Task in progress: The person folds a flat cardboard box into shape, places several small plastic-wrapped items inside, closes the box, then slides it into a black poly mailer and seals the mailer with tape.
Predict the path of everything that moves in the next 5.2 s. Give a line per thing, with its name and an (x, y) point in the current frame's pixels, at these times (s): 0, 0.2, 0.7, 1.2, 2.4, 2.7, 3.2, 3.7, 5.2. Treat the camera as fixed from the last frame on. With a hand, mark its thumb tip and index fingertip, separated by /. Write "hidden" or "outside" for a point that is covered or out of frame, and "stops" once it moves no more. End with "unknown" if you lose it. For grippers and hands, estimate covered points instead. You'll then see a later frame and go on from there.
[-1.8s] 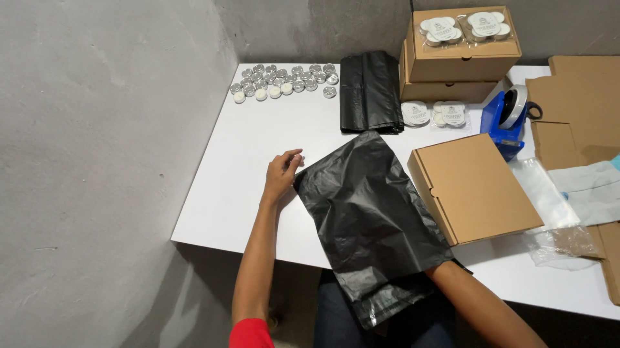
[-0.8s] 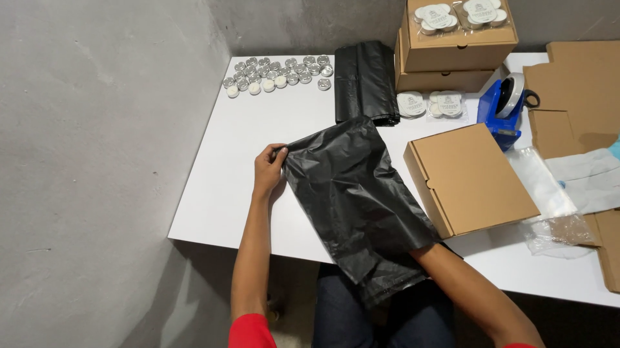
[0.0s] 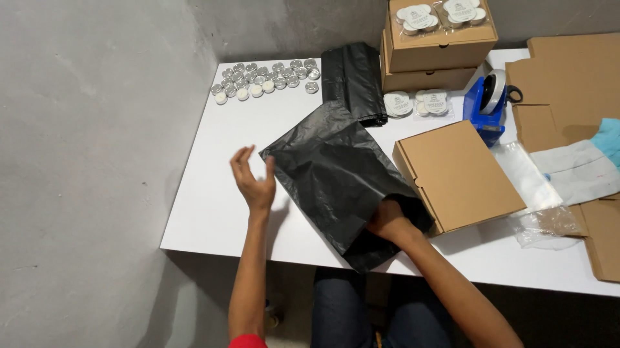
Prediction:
black poly mailer: (341, 182) (332, 168) (325, 160) (329, 159) (324, 149) (319, 147) (315, 151) (324, 143) (336, 137)
brown cardboard box: (459, 177) (459, 177) (459, 177) (459, 178) (410, 219) (407, 225) (405, 227) (387, 224) (383, 234)
left hand: (271, 157)/(254, 147) (361, 224)/(336, 190) (336, 199)/(338, 194) (336, 197)/(338, 193) (336, 186)/(335, 182) (340, 189)/(339, 187) (338, 196)/(339, 193) (333, 194)/(333, 190) (320, 198)/(320, 197)
right hand: (360, 219)/(373, 218) (347, 204)/(359, 205) (438, 246)/(473, 228) (428, 230)/(489, 198) (408, 276)/(442, 241) (408, 281)/(439, 244) (411, 282)/(438, 244) (386, 297)/(417, 249) (396, 168)/(396, 168)

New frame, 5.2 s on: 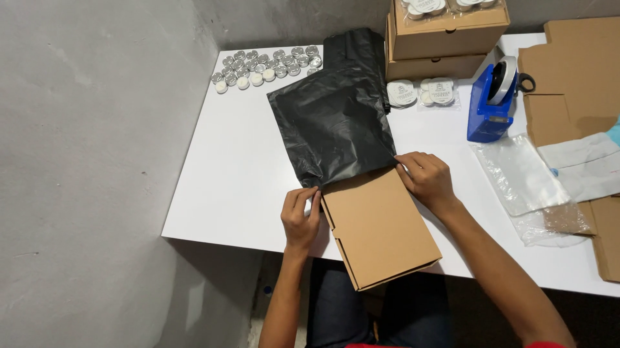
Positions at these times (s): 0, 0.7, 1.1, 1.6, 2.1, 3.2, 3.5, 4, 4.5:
black poly mailer: (335, 128) (348, 130) (351, 134) (353, 134) (352, 138) (369, 145) (367, 154) (366, 158) (366, 170)
brown cardboard box: (381, 228) (382, 231) (386, 240) (384, 242) (389, 234) (388, 239) (386, 240) (385, 237) hidden
left hand: (318, 191)/(317, 190) (322, 205)/(312, 192) (327, 221)/(315, 193) (355, 297)/(316, 209) (356, 281)/(313, 202) (369, 274)/(322, 208) (364, 263)/(317, 215) (357, 254)/(332, 210) (348, 243)/(326, 206)
right hand: (397, 161)/(397, 160) (405, 181)/(401, 179) (429, 224)/(409, 180) (442, 289)/(414, 200) (427, 290)/(423, 197) (413, 273)/(424, 204) (410, 257)/(421, 215) (400, 254)/(421, 202) (399, 243)/(417, 192)

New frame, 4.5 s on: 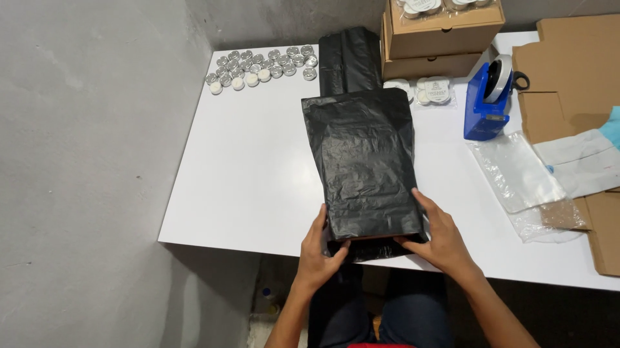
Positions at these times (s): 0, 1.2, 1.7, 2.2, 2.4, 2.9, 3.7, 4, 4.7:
black poly mailer: (363, 168) (368, 174) (369, 174) (367, 172) (366, 172) (371, 181) (371, 192) (370, 194) (371, 199)
left hand: (347, 242)/(324, 206) (338, 222)/(325, 189) (342, 216)/(335, 196) (342, 210)/(338, 189) (343, 209)/(336, 186) (329, 239)/(332, 212) (325, 266)/(334, 248) (324, 260)/(330, 257) (323, 292)/(327, 254)
right hand: (398, 240)/(415, 190) (403, 217)/(407, 180) (406, 210)/(408, 190) (407, 204)/(406, 186) (407, 207)/(403, 184) (440, 233)/(419, 197) (432, 299)/(412, 238) (440, 278)/(424, 247) (456, 245)/(439, 238)

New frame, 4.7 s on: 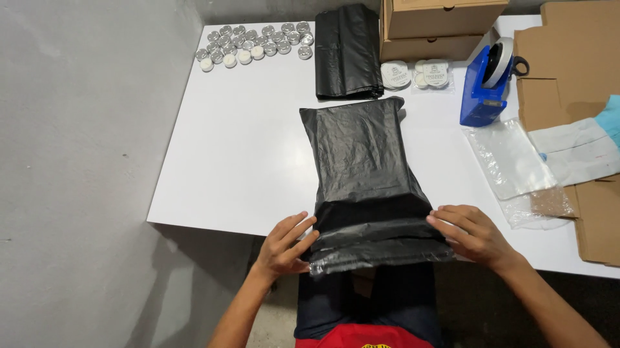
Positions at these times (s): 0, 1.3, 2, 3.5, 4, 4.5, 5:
black poly mailer: (364, 180) (362, 173) (360, 162) (361, 156) (362, 150) (361, 144) (362, 143)
left hand: (313, 271)/(318, 234) (317, 228)/(321, 219) (308, 197)/(313, 211) (352, 210)/(342, 185) (354, 201)/(345, 185) (370, 193)/(357, 180) (369, 194)/(357, 180)
right hand: (447, 228)/(430, 220) (432, 216)/(419, 209) (426, 181)/(424, 169) (518, 107)/(518, 112) (495, 90)/(494, 96) (499, 104)/(498, 112) (498, 113)/(493, 115)

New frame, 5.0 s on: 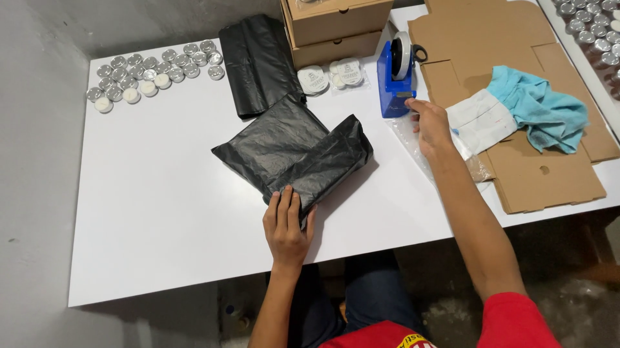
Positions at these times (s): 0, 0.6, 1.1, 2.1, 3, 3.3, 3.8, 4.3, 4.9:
black poly mailer: (294, 158) (291, 157) (284, 157) (286, 156) (297, 161) (306, 184) (317, 184) (314, 182) (333, 196)
piece of clear tape: (406, 100) (358, 148) (301, 161) (301, 157) hidden hidden hidden hidden hidden
left hand: (314, 206)/(298, 196) (314, 207)/(298, 195) (315, 207)/(300, 194) (314, 208)/(301, 194) (262, 178)/(241, 153) (270, 196)/(251, 177) (258, 206)/(250, 166) (265, 214)/(252, 170) (286, 231)/(261, 194)
right hand: (410, 100)/(407, 103) (361, 147)/(357, 147) (301, 162)/(300, 158) (309, 159)/(306, 154) (331, 190)/(319, 177) (356, 186)/(352, 168) (353, 239)/(337, 203) (348, 242)/(324, 188) (377, 202)/(374, 162)

